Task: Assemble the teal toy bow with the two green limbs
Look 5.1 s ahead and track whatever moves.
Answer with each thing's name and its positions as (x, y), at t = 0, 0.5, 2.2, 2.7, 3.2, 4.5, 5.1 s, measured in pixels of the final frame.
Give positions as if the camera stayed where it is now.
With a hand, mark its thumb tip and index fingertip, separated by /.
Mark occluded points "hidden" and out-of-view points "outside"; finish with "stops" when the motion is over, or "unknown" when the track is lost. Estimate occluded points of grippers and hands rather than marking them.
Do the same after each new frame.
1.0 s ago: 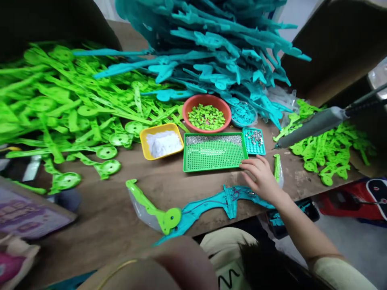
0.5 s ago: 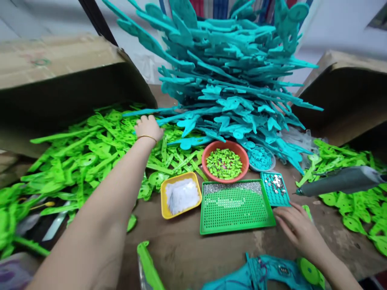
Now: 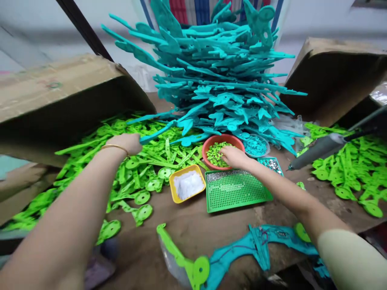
teal bow cover shell: (172, 125) (164, 152) (169, 160) (163, 217) outside outside outside
small green peg: hidden (224, 149) (215, 229) (260, 274) outside outside outside
small green peg: hidden hidden hidden hidden (228, 156) outside outside
left hand: (148, 131)/(137, 136) (169, 210)/(162, 209) (193, 212)/(195, 189) unknown
right hand: (222, 157)/(219, 156) (222, 152)/(221, 149) (218, 236)/(215, 234) (229, 235)/(219, 229) (228, 156)/(226, 154) (212, 289)/outside outside

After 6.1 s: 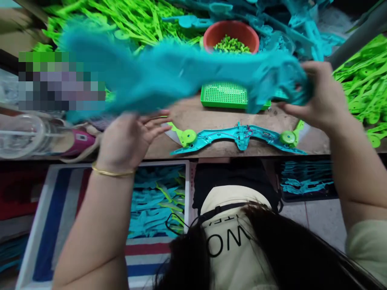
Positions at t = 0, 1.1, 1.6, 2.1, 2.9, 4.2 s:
teal bow cover shell: (257, 78) (274, 110) (268, 103) (241, 124) stops
left hand: (149, 109)/(168, 113) (190, 144)/(187, 131) (178, 144)/(171, 139) (179, 147)/(175, 135) (168, 145)/(173, 151) (164, 143)/(179, 146)
right hand: (274, 108)/(291, 66) (293, 127)/(297, 112) (293, 124)/(294, 102) (272, 130)/(268, 113) (268, 133)/(262, 114) (272, 130)/(268, 112)

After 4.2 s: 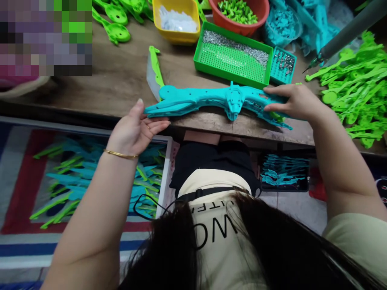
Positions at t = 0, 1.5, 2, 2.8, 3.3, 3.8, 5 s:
teal bow cover shell: (234, 98) (241, 94) (238, 101) (238, 102) (236, 103) (236, 105) (257, 89)
teal bow base with two green limbs: (233, 110) (234, 107) (236, 112) (235, 111) (233, 112) (228, 115) (250, 93)
left hand: (139, 100)/(158, 109) (167, 90)/(158, 87) (133, 104)/(145, 110) (157, 103)/(158, 111) (165, 105)/(164, 111) unknown
right hand: (263, 110)/(263, 91) (274, 106)/(268, 94) (268, 111)/(267, 95) (264, 112)/(262, 95) (261, 115)/(258, 98) (258, 119)/(258, 103) (294, 120)/(287, 119)

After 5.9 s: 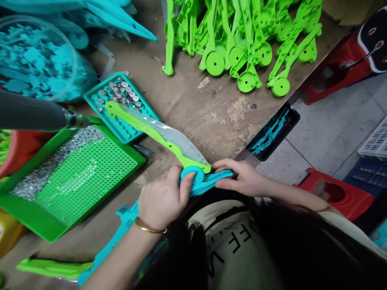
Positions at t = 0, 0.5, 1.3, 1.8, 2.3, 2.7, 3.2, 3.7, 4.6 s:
teal bow cover shell: (130, 219) (131, 212) (138, 197) (146, 190) (146, 195) (161, 188) (166, 189) (138, 175) (171, 185)
teal bow base with two green limbs: (132, 225) (133, 217) (142, 201) (151, 193) (153, 198) (167, 190) (175, 188) (149, 172) (190, 163)
left hand: (191, 174)/(180, 174) (189, 162)/(179, 144) (183, 140)/(179, 145) (167, 148)/(162, 152) (124, 206)/(132, 207) (137, 204)/(140, 212) (128, 237)/(132, 244) (108, 230)/(129, 230) (159, 203)/(168, 197)
right hand: (213, 187)/(210, 175) (214, 165)/(210, 162) (199, 160)/(198, 157) (195, 150)/(200, 144) (198, 144)/(200, 141) (154, 208)/(171, 198) (154, 204)/(175, 196) (129, 261)/(156, 245) (156, 269)/(173, 249)

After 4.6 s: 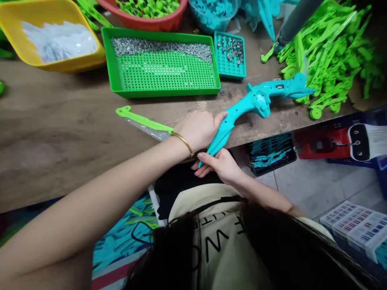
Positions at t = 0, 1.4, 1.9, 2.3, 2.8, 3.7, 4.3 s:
teal bow cover shell: (259, 99) (242, 113) (241, 118) (241, 115) (214, 127) (205, 140) (205, 134)
teal bow base with two green limbs: (259, 105) (244, 119) (242, 123) (242, 121) (214, 134) (206, 145) (205, 139)
left hand: (227, 114)/(209, 128) (207, 161)/(219, 143) (221, 139)/(204, 137) (213, 134)/(200, 136) (179, 141)/(165, 147) (168, 163)/(149, 168) (168, 152)/(150, 160)
right hand: (197, 156)/(196, 164) (199, 177)/(196, 181) (194, 174)/(194, 184) (200, 158)/(207, 170) (223, 104)/(227, 108) (218, 135)/(207, 126) (216, 124)/(210, 118)

